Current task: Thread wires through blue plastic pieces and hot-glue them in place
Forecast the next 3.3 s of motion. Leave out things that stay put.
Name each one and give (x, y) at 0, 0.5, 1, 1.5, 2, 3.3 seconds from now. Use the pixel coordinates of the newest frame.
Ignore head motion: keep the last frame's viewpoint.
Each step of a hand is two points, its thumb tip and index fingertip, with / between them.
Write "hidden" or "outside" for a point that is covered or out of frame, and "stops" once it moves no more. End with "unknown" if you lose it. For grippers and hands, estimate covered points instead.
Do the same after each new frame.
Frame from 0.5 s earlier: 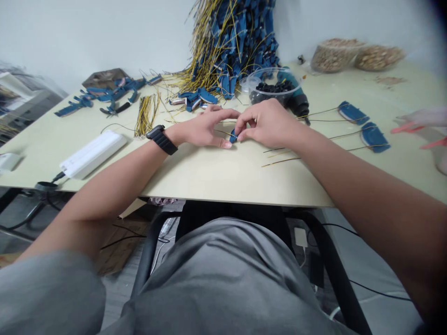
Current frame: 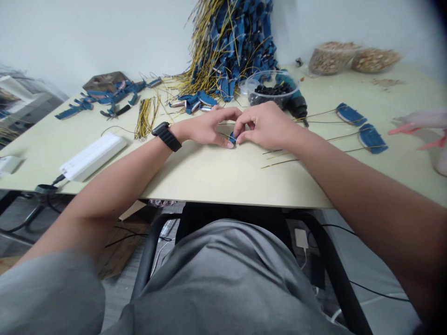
blue plastic piece with wires: (233, 138) (237, 134) (236, 135) (235, 139) (237, 138) (243, 113)
left hand: (240, 154)/(246, 129) (239, 153)/(230, 138) (238, 144)/(228, 139) (236, 144)/(231, 139) (240, 150)/(232, 133) (206, 151)/(208, 144)
right hand: (237, 140)/(235, 141) (240, 137)/(242, 136) (240, 141)/(240, 140) (237, 142)/(233, 140) (236, 131)/(244, 134) (239, 113)/(242, 119)

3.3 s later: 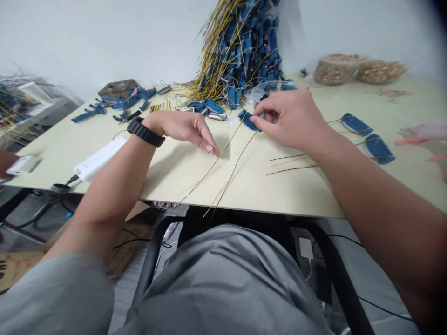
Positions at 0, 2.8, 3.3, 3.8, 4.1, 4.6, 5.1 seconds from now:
blue plastic piece with wires: (249, 121) (225, 129) stops
pink hot glue gun: (432, 136) hidden (291, 105) (284, 112) stops
left hand: (213, 157)/(214, 149) (215, 114)/(230, 127) (221, 109)/(228, 126) (220, 107)/(227, 125) (221, 104)/(227, 127) (220, 104)/(228, 127) (219, 108)/(229, 129)

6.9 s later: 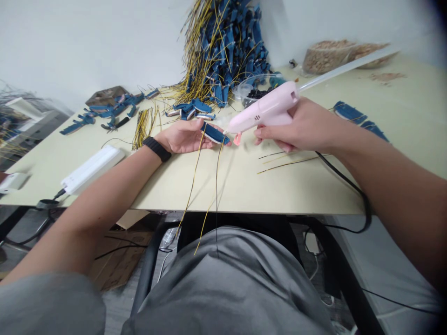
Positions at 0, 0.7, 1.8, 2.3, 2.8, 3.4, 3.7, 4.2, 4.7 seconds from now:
pink hot glue gun: (269, 106) (259, 112) (277, 98) (273, 98) (252, 94) (249, 101) (250, 101) (252, 101) (254, 103)
left hand: (207, 117)/(216, 130) (213, 129)/(224, 138) (204, 117)/(207, 130) (204, 119)/(208, 133) (204, 120)/(214, 134) (205, 121)/(222, 137) (204, 122)/(222, 137) (205, 122)/(222, 136) (205, 123)/(225, 136)
right hand: (254, 136)/(259, 138) (247, 140)/(259, 141) (257, 131)/(265, 129) (251, 133)/(262, 129) (234, 126)/(245, 130) (235, 133)/(240, 134) (238, 131)/(242, 135) (230, 134)/(248, 134) (235, 135)/(247, 134)

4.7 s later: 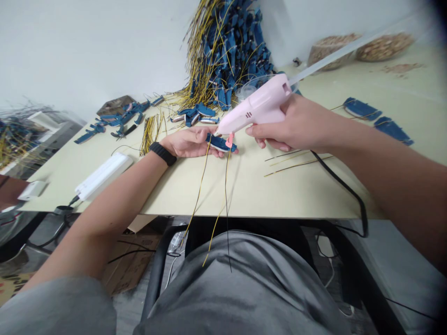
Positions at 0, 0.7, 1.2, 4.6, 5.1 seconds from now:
pink hot glue gun: (259, 105) (258, 103) (258, 104) outside outside
blue plastic piece with wires: (362, 109) (362, 109) (362, 109) (405, 53) outside
left hand: (211, 127)/(231, 138) (212, 129)/(227, 139) (214, 131)/(227, 138) (212, 137)/(220, 139) (206, 139)/(218, 140)
right hand: (241, 138)/(253, 136) (238, 137)/(256, 137) (237, 142)/(254, 139) (418, 48)/(418, 42) outside

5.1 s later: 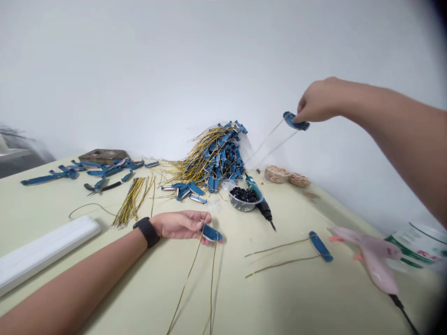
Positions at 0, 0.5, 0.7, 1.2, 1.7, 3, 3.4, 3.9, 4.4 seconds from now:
blue plastic piece with wires: (212, 233) (210, 229) (210, 229) (205, 223) (206, 225) (211, 227) (210, 227) (210, 229) (220, 213)
blue plastic piece with wires: (295, 121) (239, 126) (239, 126) (239, 126) (239, 126) hidden hidden hidden hidden
blue plastic piece with wires: (321, 247) (321, 247) (321, 247) (321, 247) (318, 245) (236, 126) stops
left hand: (197, 226)/(205, 225) (197, 225)/(205, 224) (197, 224)/(206, 222) (200, 213)/(205, 215) (201, 215)/(207, 217) (196, 223)/(205, 223) (199, 218)/(206, 221) (201, 219)/(211, 221) (202, 188)/(214, 215)

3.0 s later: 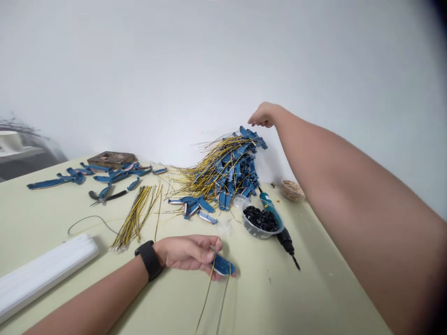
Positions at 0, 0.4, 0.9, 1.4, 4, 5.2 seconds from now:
blue plastic piece with wires: (223, 265) (223, 268) (223, 269) (237, 254) (342, 272) (342, 272)
left hand: (206, 258)/(215, 253) (210, 254)/(217, 253) (212, 256)/(222, 253) (215, 214)/(226, 245) (215, 204)/(213, 225) (186, 204)/(177, 209)
right hand: (248, 123)/(251, 126) (258, 156)/(260, 158) (224, 265)/(220, 261) (237, 249)/(239, 256) (331, 233)/(333, 233) (269, 238)/(279, 255)

